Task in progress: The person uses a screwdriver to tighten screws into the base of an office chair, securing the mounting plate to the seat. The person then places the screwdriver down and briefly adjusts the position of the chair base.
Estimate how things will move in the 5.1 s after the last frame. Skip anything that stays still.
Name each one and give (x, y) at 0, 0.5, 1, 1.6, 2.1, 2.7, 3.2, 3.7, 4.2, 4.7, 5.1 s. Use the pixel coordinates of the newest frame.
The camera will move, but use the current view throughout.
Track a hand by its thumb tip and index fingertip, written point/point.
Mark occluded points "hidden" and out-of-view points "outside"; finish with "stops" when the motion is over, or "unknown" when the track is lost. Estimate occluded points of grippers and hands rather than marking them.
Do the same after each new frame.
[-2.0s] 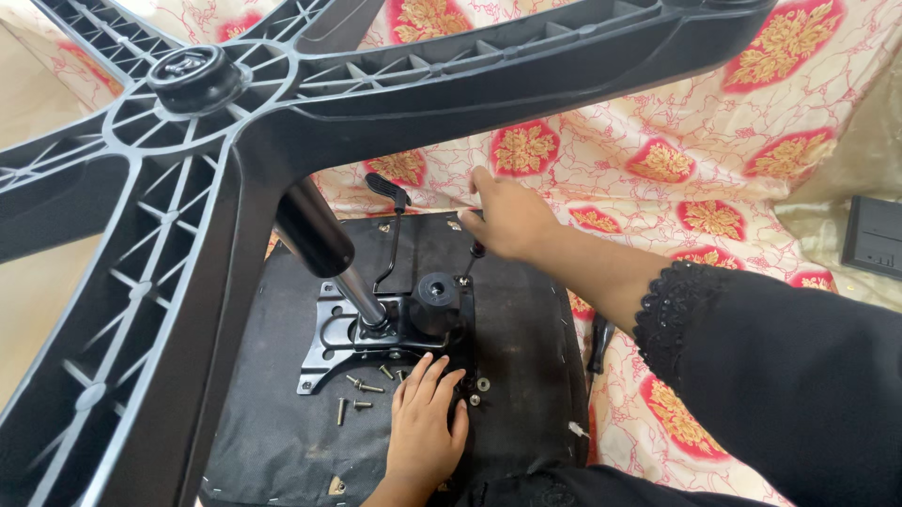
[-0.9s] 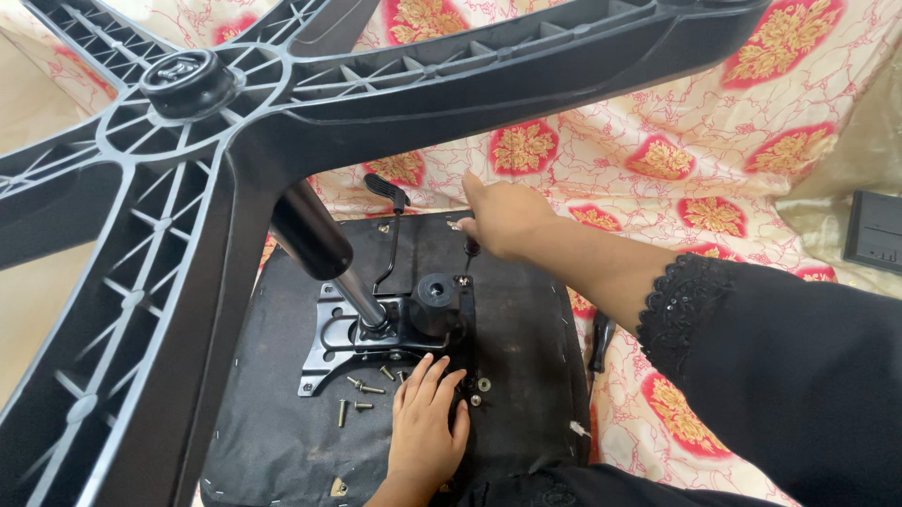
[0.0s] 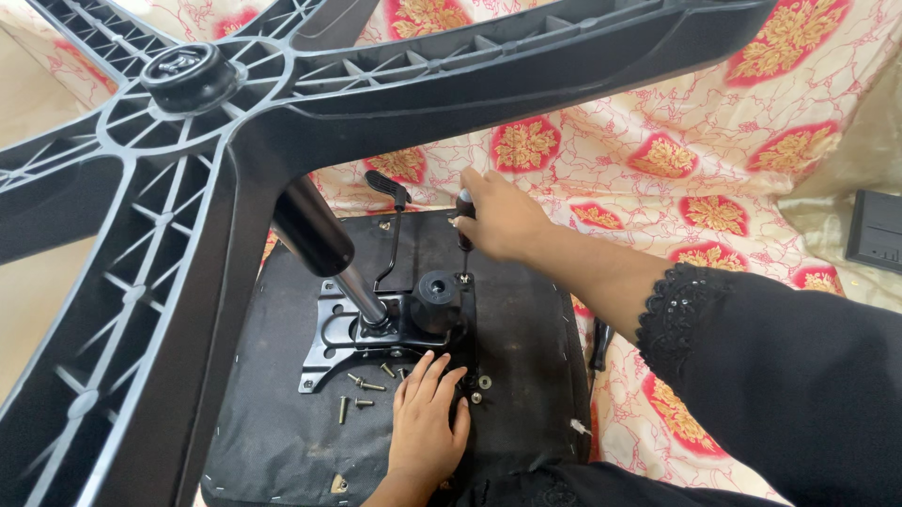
right hand: (461, 227)/(470, 193) (463, 217)/(482, 193) (475, 231)/(475, 217) (485, 232)/(465, 217) (476, 238)/(468, 205) (479, 223)/(475, 199) (459, 221)/(464, 202) (471, 224)/(472, 201) (460, 209)/(475, 198) (480, 211)/(476, 187) (467, 204)/(478, 198)

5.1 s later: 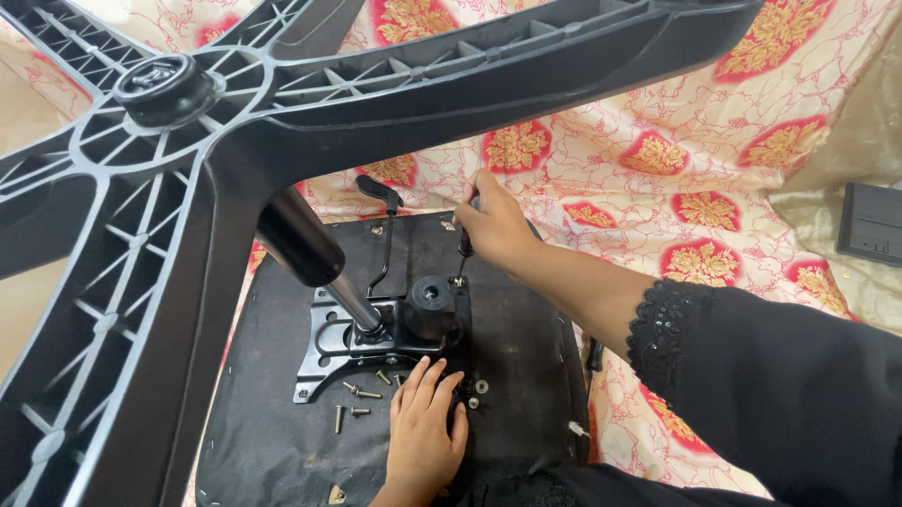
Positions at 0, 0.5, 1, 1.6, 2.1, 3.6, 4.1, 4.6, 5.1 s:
right hand: (458, 209)/(469, 202) (445, 208)/(471, 189) (474, 219)/(484, 200) (476, 236)/(467, 213) (451, 228)/(458, 207) (455, 244)/(453, 214) (458, 246)/(462, 214) (467, 239)/(470, 209) (469, 254)/(467, 224)

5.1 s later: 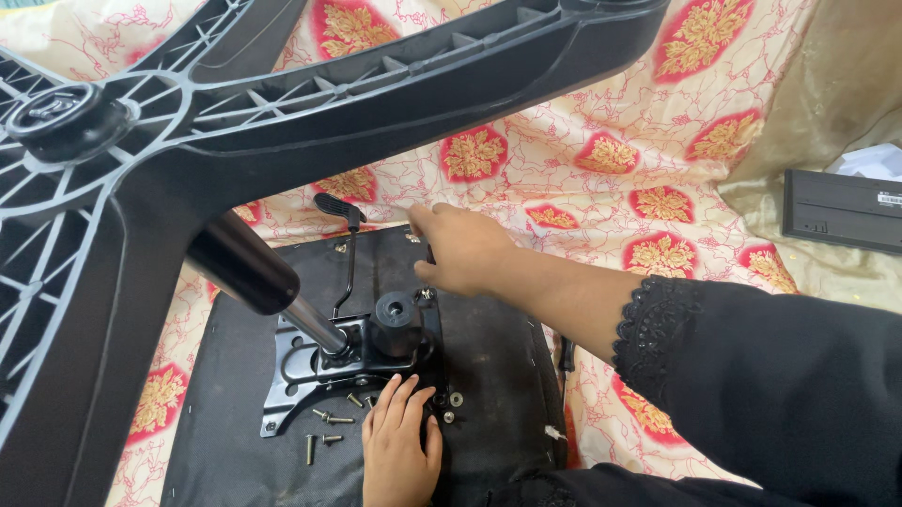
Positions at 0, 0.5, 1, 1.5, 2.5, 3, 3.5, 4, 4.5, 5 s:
right hand: (429, 267)/(424, 237) (431, 262)/(425, 219) (440, 254)/(426, 229) (424, 261)/(422, 238) (450, 264)/(436, 242) (444, 259)/(441, 251) (434, 265)/(427, 228) (432, 251)/(425, 241) (448, 255)/(418, 243) (424, 254)/(412, 218)

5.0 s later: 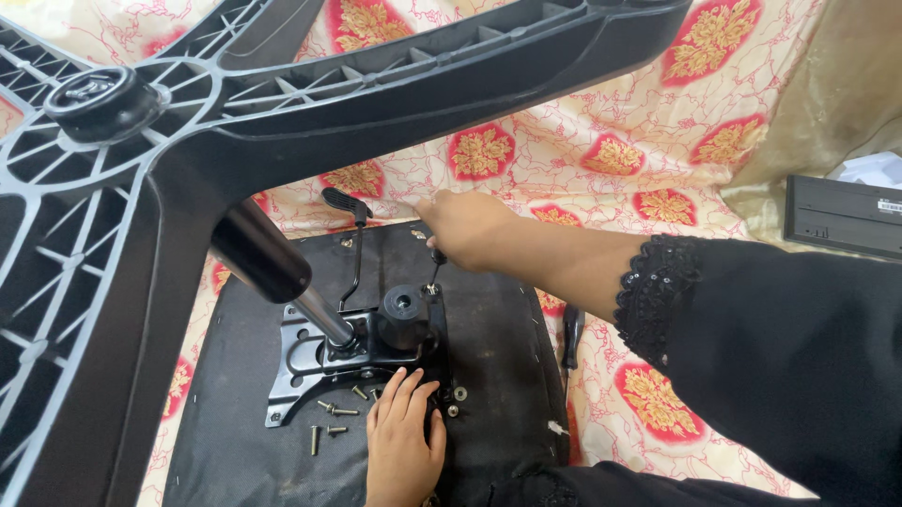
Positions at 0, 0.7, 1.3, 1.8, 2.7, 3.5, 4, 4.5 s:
red and black screwdriver: (438, 252) (430, 249) (434, 250) (439, 248) (427, 243) (430, 246) (422, 245) (387, 282)
right hand: (434, 247)/(423, 211) (440, 242)/(420, 229) (424, 246)/(421, 223) (432, 238)/(424, 216) (428, 243)/(419, 220) (435, 241)/(422, 227) (433, 236)/(402, 225) (432, 266)/(412, 247)

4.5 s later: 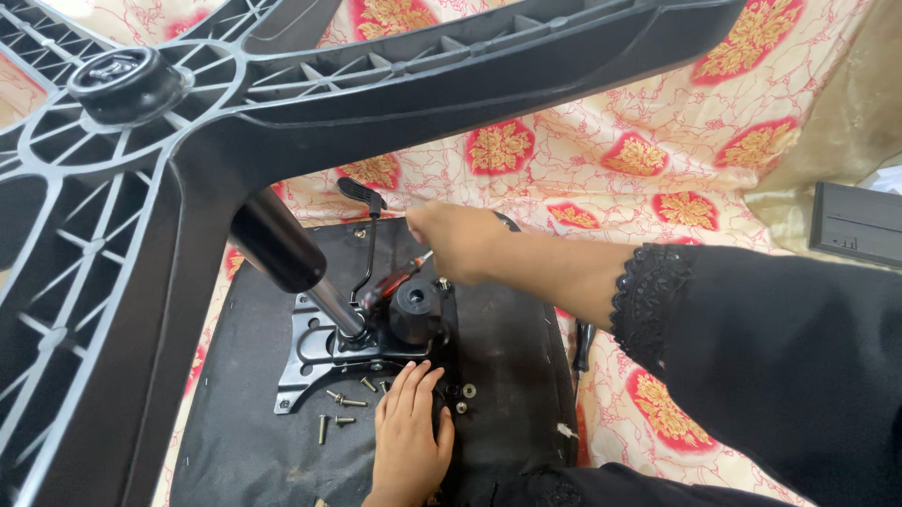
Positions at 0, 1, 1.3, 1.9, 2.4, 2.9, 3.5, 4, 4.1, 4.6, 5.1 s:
right hand: (447, 262)/(428, 242) (446, 302)/(441, 278) (440, 288)/(442, 278) (437, 291)/(445, 281) (440, 289)/(440, 270) (445, 287)/(443, 281) (446, 288)/(444, 279) (445, 286)/(445, 282) (447, 285)/(443, 281) (439, 294)/(443, 280) (446, 285)/(437, 277)

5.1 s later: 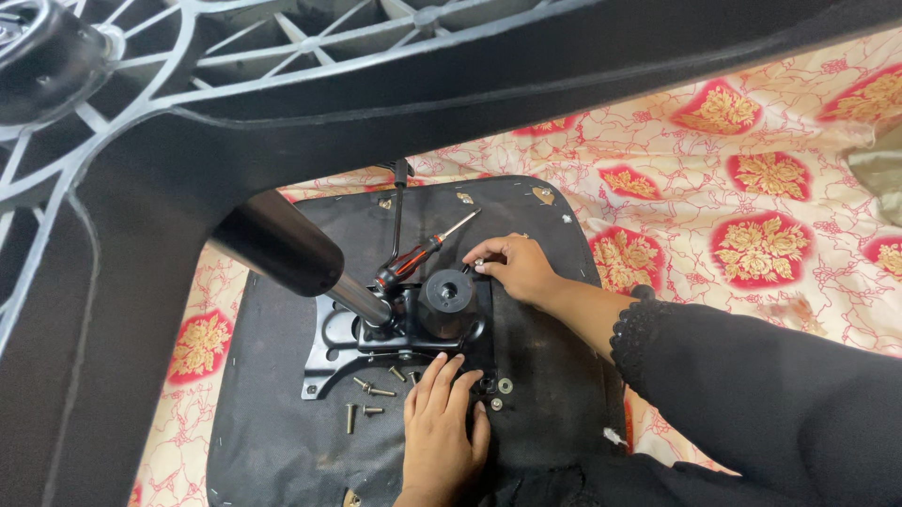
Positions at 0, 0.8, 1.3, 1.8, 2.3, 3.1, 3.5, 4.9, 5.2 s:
silver screw: (478, 263) (479, 265) (477, 263) (479, 265) (479, 265) (481, 262) (480, 264) (521, 395) (526, 395)
right hand: (480, 268)/(469, 259) (480, 268)/(469, 263) (475, 281)/(478, 262) (481, 269)/(477, 263) (478, 276)/(478, 257) (480, 274)/(475, 253) (479, 269)/(484, 261) (522, 413)/(517, 381) (541, 430)/(531, 380)

